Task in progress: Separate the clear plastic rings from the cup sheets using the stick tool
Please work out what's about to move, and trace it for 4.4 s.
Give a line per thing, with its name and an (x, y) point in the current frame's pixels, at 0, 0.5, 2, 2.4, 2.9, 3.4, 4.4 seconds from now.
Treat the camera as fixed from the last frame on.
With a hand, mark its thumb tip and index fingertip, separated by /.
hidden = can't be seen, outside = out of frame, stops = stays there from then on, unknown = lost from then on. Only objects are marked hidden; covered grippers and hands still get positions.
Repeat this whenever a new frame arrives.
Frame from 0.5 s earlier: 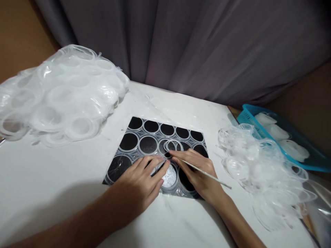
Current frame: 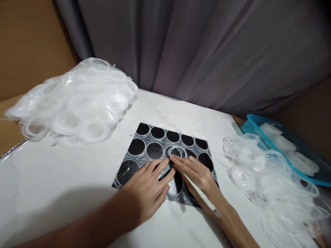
white stick tool: (195, 189) (203, 164) (183, 168) (180, 170) (189, 166) (186, 162) (175, 180)
bunch of clear plastic rings: (177, 153) (175, 153) (150, 174) (146, 174) (156, 171) (164, 149) (157, 149)
left hand: (168, 185)/(177, 168) (166, 184)/(175, 168) (143, 168)/(148, 147) (137, 164)/(149, 157) (140, 166)/(148, 169) (146, 176)/(155, 164) (142, 179)/(152, 171)
right hand: (181, 169)/(170, 158) (187, 153)/(178, 143) (160, 172)/(156, 162) (161, 185)/(156, 176) (175, 169)/(169, 165) (164, 158)/(159, 149) (161, 166)/(149, 156)

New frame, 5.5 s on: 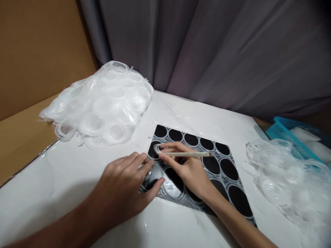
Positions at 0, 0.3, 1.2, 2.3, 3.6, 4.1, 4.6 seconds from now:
white stick tool: (183, 155) (185, 156) (186, 176) (230, 149) (287, 238) (255, 238) outside
clear plastic cup sheet: (190, 148) (190, 148) (190, 148) (190, 148) (199, 162) (196, 162) (236, 156)
bunch of clear plastic rings: (161, 149) (161, 151) (161, 152) (192, 149) (219, 209) (206, 216) outside
left hand: (159, 175)/(155, 165) (157, 177)/(155, 163) (159, 178)/(157, 166) (156, 174)/(157, 161) (143, 191)/(165, 185) unknown
right hand: (163, 154)/(162, 148) (162, 157)/(162, 156) (162, 166)/(155, 160) (197, 144)/(193, 139) (247, 237)/(231, 222) (212, 242)/(210, 232) outside/(278, 228)

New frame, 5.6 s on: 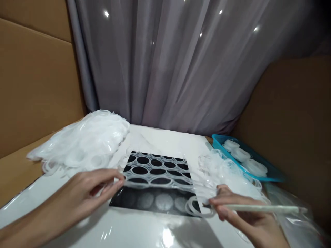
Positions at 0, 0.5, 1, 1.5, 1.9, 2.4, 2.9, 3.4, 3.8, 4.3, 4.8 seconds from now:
white stick tool: (254, 208) (256, 206) (256, 205) (210, 179) (207, 179) (206, 200) (208, 144) (191, 178) (190, 179) (185, 184) (196, 153)
clear plastic cup sheet: (159, 179) (157, 182) (155, 184) (152, 186) stops
bunch of clear plastic rings: (200, 206) (203, 189) (206, 176) (185, 174) (184, 174) (184, 175) (184, 151) (173, 172) (173, 172) (170, 168) (180, 146)

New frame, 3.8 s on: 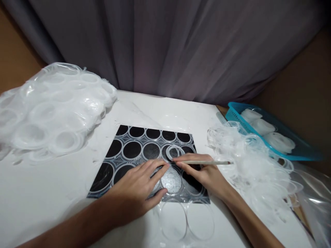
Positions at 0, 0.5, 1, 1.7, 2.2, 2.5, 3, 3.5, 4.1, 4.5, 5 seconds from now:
white stick tool: (201, 163) (192, 168) (212, 127) (178, 159) (179, 162) (177, 185) (180, 165) (180, 167) (177, 143) (170, 133) (156, 151)
bunch of clear plastic rings: (175, 153) (171, 147) (186, 118) (153, 150) (153, 152) (151, 153) (152, 152) (153, 153) (154, 133) (141, 124) (130, 147)
left hand: (163, 187)/(170, 166) (167, 189)/(172, 169) (157, 189)/(171, 170) (141, 191)/(148, 166) (142, 190)/(149, 165) (143, 190)/(149, 167) (143, 190)/(149, 166) (143, 190)/(149, 166) (142, 191)/(149, 166) (145, 193)/(150, 167) (141, 190)/(130, 163)
right hand: (179, 164)/(173, 161) (181, 154)/(169, 146) (195, 113)/(190, 108) (155, 159)/(156, 158) (155, 163)/(155, 162) (160, 170)/(145, 163) (156, 164)/(153, 156) (156, 166)/(152, 161) (165, 133)/(154, 126) (154, 123)/(149, 121) (133, 155)/(135, 155)

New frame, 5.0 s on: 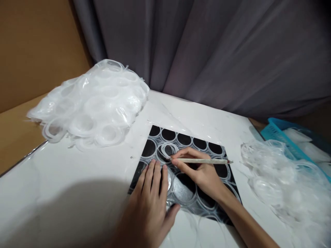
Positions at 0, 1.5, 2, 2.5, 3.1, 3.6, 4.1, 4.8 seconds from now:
white stick tool: (200, 161) (183, 146) (172, 154) (164, 181) (168, 162) (166, 164) (187, 143) (222, 165)
bunch of clear plastic rings: (169, 150) (153, 134) (145, 149) (145, 147) (140, 149) (142, 148) (155, 134) (177, 173)
left hand: (179, 199)/(167, 167) (179, 202)/(160, 163) (177, 205)/(155, 164) (178, 205)/(154, 165) (177, 205)/(152, 164) (179, 205)/(153, 163) (177, 205)/(155, 163) (176, 182)/(165, 142)
right hand: (173, 160)/(173, 159) (166, 138)/(163, 128) (148, 157)/(147, 156) (149, 164)/(139, 154) (150, 157)/(140, 152) (153, 157)/(141, 151) (170, 133)/(163, 127) (191, 162)/(185, 156)

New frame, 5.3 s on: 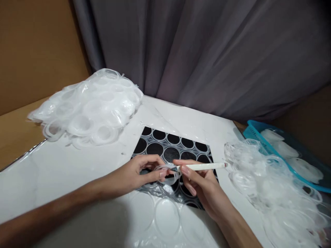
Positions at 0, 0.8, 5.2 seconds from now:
white stick tool: (200, 167) (205, 171) (142, 170)
bunch of clear plastic rings: (168, 175) (168, 175) (290, 161)
left hand: (170, 172)/(167, 176) (161, 163)/(157, 169) unknown
right hand: (181, 166)/(172, 162) (188, 169)/(179, 168) (278, 163)/(278, 160)

